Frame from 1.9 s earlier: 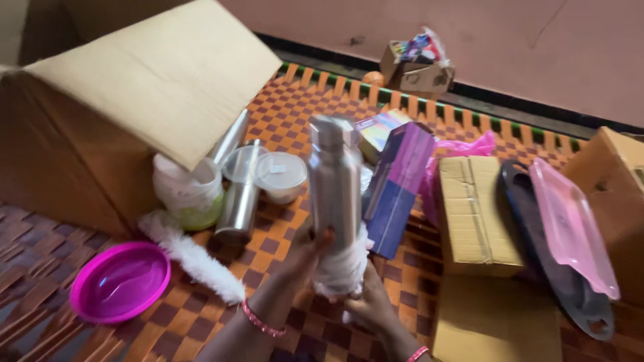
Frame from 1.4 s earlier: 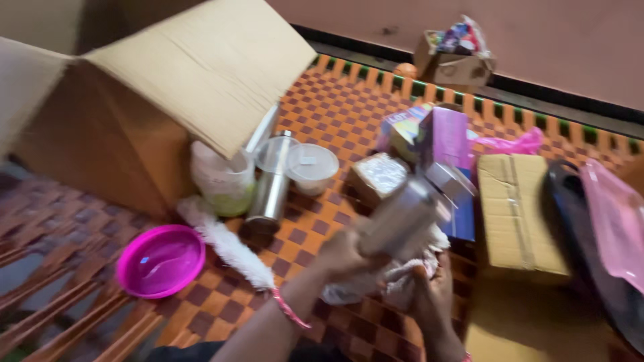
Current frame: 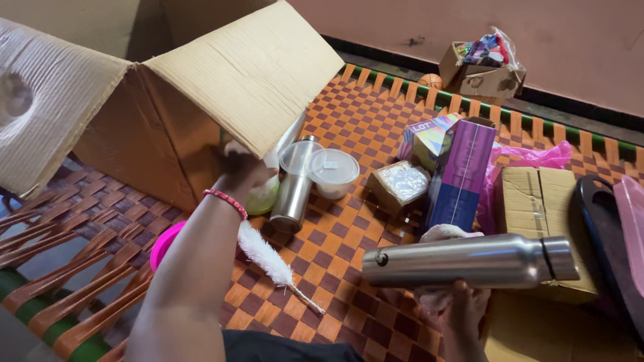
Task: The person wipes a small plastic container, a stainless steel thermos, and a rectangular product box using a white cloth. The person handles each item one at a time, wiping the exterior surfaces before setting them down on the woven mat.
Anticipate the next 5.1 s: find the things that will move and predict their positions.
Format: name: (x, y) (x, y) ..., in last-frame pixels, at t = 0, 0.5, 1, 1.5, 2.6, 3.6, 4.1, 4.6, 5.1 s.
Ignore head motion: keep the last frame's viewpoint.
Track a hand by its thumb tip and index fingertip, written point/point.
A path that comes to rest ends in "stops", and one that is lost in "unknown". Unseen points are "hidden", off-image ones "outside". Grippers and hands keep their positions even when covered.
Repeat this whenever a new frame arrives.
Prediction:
stainless steel thermos bottle: (468, 262) (459, 266) (455, 265) (450, 266) (440, 264) (435, 225) (438, 247) (419, 226) (429, 247)
white and pink cloth: (443, 294) (437, 296) (431, 298) (428, 299) (424, 296) (473, 264) (429, 247) (412, 249) (452, 240)
left hand: (267, 151)/(253, 141) (271, 148)/(263, 149) (272, 148)/(264, 136) (277, 138)/(273, 128) (327, 199)/(309, 182) (422, 246)/(424, 216) (417, 247)/(439, 251) (412, 240)/(425, 235) (422, 260)/(428, 233)
right hand: (459, 283)/(464, 268) (448, 283)/(454, 267) (446, 287)/(453, 270) (444, 286)/(451, 265) (436, 283)/(437, 271) (507, 264)/(493, 255) (416, 273)/(420, 250) (424, 277)/(417, 261) (438, 283)/(442, 254)

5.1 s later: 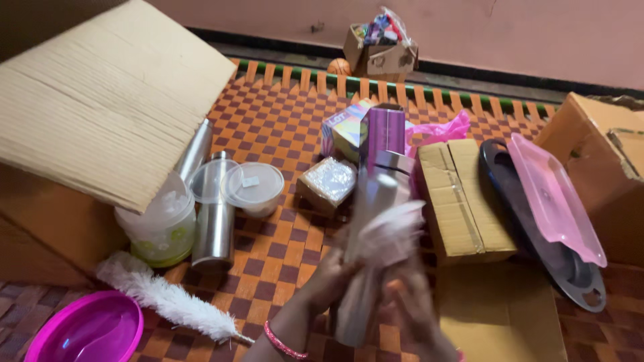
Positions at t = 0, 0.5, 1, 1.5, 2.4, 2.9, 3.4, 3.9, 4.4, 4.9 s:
stainless steel thermos bottle: (370, 246) (337, 225) (335, 213) (361, 231) (358, 244) (348, 234) (350, 233) (356, 232) (312, 215) (327, 224)
white and pink cloth: (390, 233) (340, 245) (326, 251) (357, 231) (421, 246) (409, 239) (347, 261) (362, 252) (367, 272) (375, 256)
left hand: (366, 265)/(366, 229) (337, 241)/(352, 224) (348, 243)/(361, 225) (333, 234)/(354, 223) (327, 238)/(373, 243) (324, 229)/(363, 237) (319, 232)/(365, 236) (321, 237)/(372, 244) (276, 232)/(332, 210) (290, 238)/(349, 231)
right hand: (387, 282)/(383, 251) (343, 278)/(314, 265) (333, 280)/(330, 265) (381, 260)/(384, 243) (450, 241)/(451, 232) (464, 236)/(441, 212) (366, 272)/(350, 256) (375, 249)/(391, 211) (376, 281)/(372, 253) (389, 254)/(389, 241)

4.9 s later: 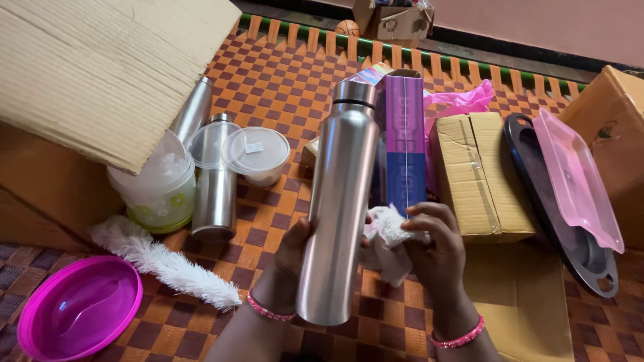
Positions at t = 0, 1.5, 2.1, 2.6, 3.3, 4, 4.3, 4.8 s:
stainless steel thermos bottle: (339, 203) (311, 192) (337, 198) (317, 188) (360, 207) (403, 248) (398, 241) (409, 241)
white and pink cloth: (387, 239) (391, 276) (406, 218) (392, 233) (411, 259) (460, 231) (443, 197) (467, 190)
left hand: (298, 217)/(363, 212) (269, 226)/(340, 196) (304, 225)/(359, 206) (289, 213)/(344, 190) (342, 215)/(369, 214) (401, 256)/(389, 213) (385, 230)/(378, 205) (404, 290)/(389, 207)
right hand: (402, 237)/(405, 225) (415, 265)/(384, 243) (445, 225)/(424, 203) (423, 232)/(418, 219) (429, 229)/(422, 211) (490, 211)/(490, 212) (416, 232)/(417, 227) (448, 214)/(446, 189)

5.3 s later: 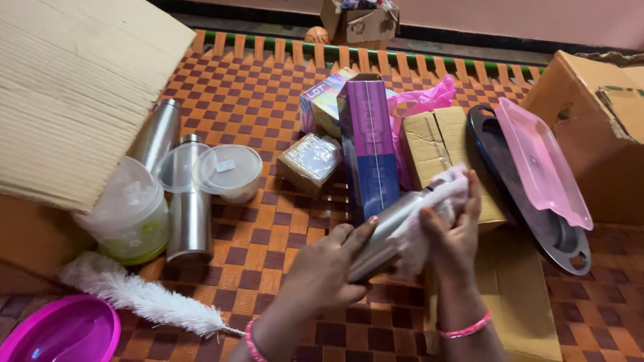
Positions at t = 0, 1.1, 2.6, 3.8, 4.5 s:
stainless steel thermos bottle: (380, 241) (338, 224) (269, 198) (309, 191) (369, 255)
white and pink cloth: (435, 211) (351, 247) (350, 266) (323, 255) (435, 229)
left hand: (361, 293)/(368, 220) (322, 223)/(344, 224) (236, 203)/(272, 192) (313, 220)/(299, 189) (357, 291)/(356, 228)
right hand: (425, 210)/(462, 173) (344, 246)/(349, 205) (307, 288)/(304, 275) (319, 274)/(333, 231) (416, 219)/(413, 184)

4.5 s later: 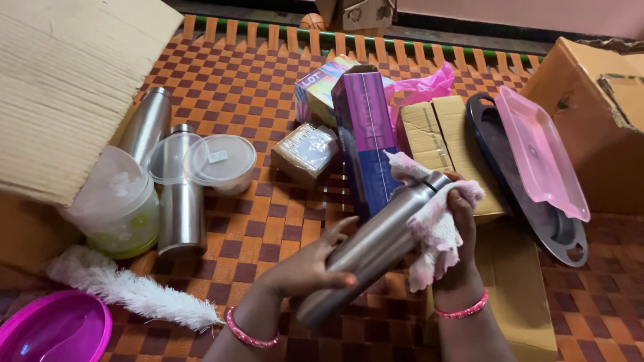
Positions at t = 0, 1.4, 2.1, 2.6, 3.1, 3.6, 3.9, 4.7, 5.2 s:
stainless steel thermos bottle: (370, 249) (317, 200) (328, 215) (348, 266) (351, 277) (286, 189) (339, 219) (361, 266) (362, 248)
white and pink cloth: (439, 223) (315, 255) (321, 246) (431, 221) (449, 237) (296, 245) (354, 226) (438, 214) (412, 210)
left hand: (357, 286)/(357, 222) (309, 214)/(318, 206) (298, 218)/(330, 214) (333, 294)/(350, 250) (321, 297)/(347, 251) (287, 209)/(311, 202) (319, 226)/(331, 203) (342, 263)/(355, 230) (366, 273)/(348, 211)
right hand: (419, 213)/(416, 177) (310, 270)/(315, 236) (315, 273)/(313, 235) (425, 209)/(426, 182) (425, 208)/(433, 185) (292, 294)/(285, 255) (329, 238)/(345, 193) (441, 205)/(444, 172) (421, 210)/(416, 183)

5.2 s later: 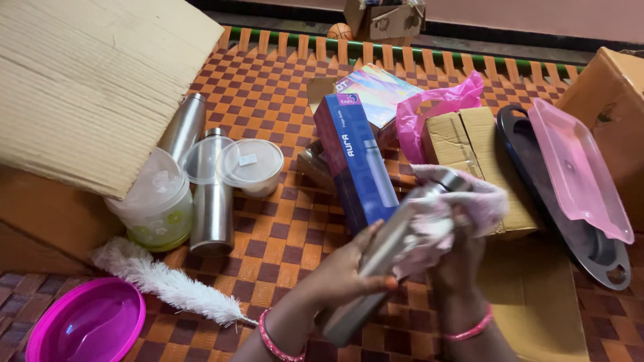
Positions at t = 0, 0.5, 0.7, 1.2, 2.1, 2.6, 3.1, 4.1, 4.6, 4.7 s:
stainless steel thermos bottle: (390, 256) (380, 240) (378, 239) (379, 276) (344, 201) (289, 185) (278, 189) (118, 264) (108, 283) (104, 289)
white and pink cloth: (443, 221) (404, 230) (393, 229) (461, 216) (349, 261) (332, 267) (320, 300) (320, 274) stops
left hand: (395, 282)/(376, 219) (347, 233)/(372, 215) (350, 226)/(377, 216) (368, 268)/(390, 255) (330, 217)/(351, 209) (308, 207)/(266, 180) (299, 198)/(252, 168) (128, 310)/(126, 224) (104, 289)/(119, 238) (114, 282)/(114, 237)
right hand: (453, 221)/(447, 193) (407, 229)/(402, 199) (389, 226)/(415, 190) (467, 207)/(489, 177) (347, 259)/(348, 235) (337, 257)/(325, 258) (323, 288)/(315, 284) (328, 271)/(322, 257) stops

